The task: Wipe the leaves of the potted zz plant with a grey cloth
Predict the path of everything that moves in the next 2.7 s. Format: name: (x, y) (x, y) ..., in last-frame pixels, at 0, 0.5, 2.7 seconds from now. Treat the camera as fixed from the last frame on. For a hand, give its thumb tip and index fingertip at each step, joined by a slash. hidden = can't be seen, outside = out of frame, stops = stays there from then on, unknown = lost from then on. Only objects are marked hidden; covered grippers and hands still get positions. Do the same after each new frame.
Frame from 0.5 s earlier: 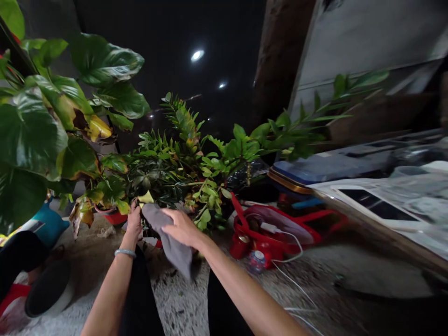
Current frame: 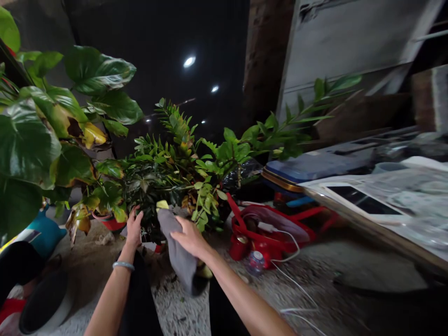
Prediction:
grey and yellow cloth: (179, 249) (166, 242) (218, 212)
left hand: (142, 210)/(140, 207) (144, 214)/(142, 210) (164, 227)/(165, 224)
right hand: (173, 229)/(168, 215) (159, 230)/(149, 215) (217, 211)/(215, 196)

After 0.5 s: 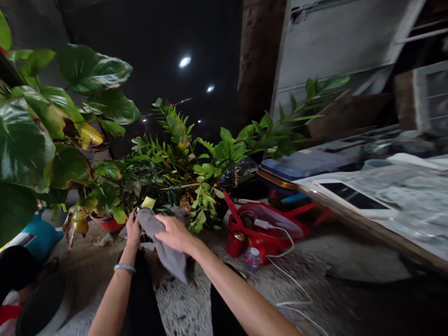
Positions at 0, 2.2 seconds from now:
grey and yellow cloth: (165, 243) (215, 211)
left hand: (142, 215)/(140, 211) (162, 228)/(163, 224)
right hand: (157, 231)/(147, 216) (214, 210)/(212, 195)

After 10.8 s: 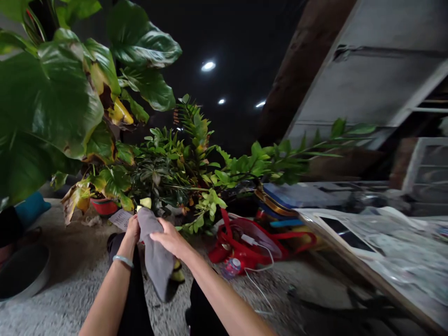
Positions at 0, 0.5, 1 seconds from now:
grey and yellow cloth: hidden (161, 242) (171, 230)

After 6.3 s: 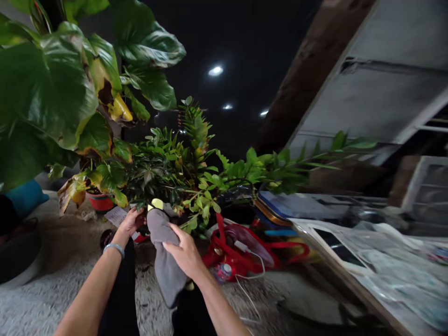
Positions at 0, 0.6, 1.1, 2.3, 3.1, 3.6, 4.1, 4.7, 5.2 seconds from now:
grey and yellow cloth: (168, 254) (162, 228) hidden (188, 197) (160, 243) (164, 244) (171, 244) (180, 244) (166, 255)
left hand: (146, 209)/(142, 209) (144, 210)/(141, 214) (145, 212)/(142, 216) (145, 212)/(142, 217) stops
right hand: (167, 237)/(162, 219) (166, 220)/(148, 206) unknown

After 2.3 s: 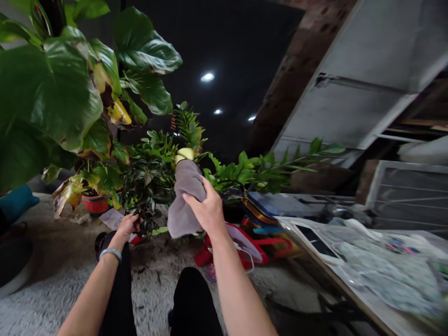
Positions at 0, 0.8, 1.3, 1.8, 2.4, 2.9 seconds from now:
grey and yellow cloth: (186, 198) (159, 244) (163, 245) (169, 245) (178, 244) (165, 255)
right hand: (182, 197)/(190, 179) (152, 228)/(137, 218) (162, 234)/(146, 225) unknown

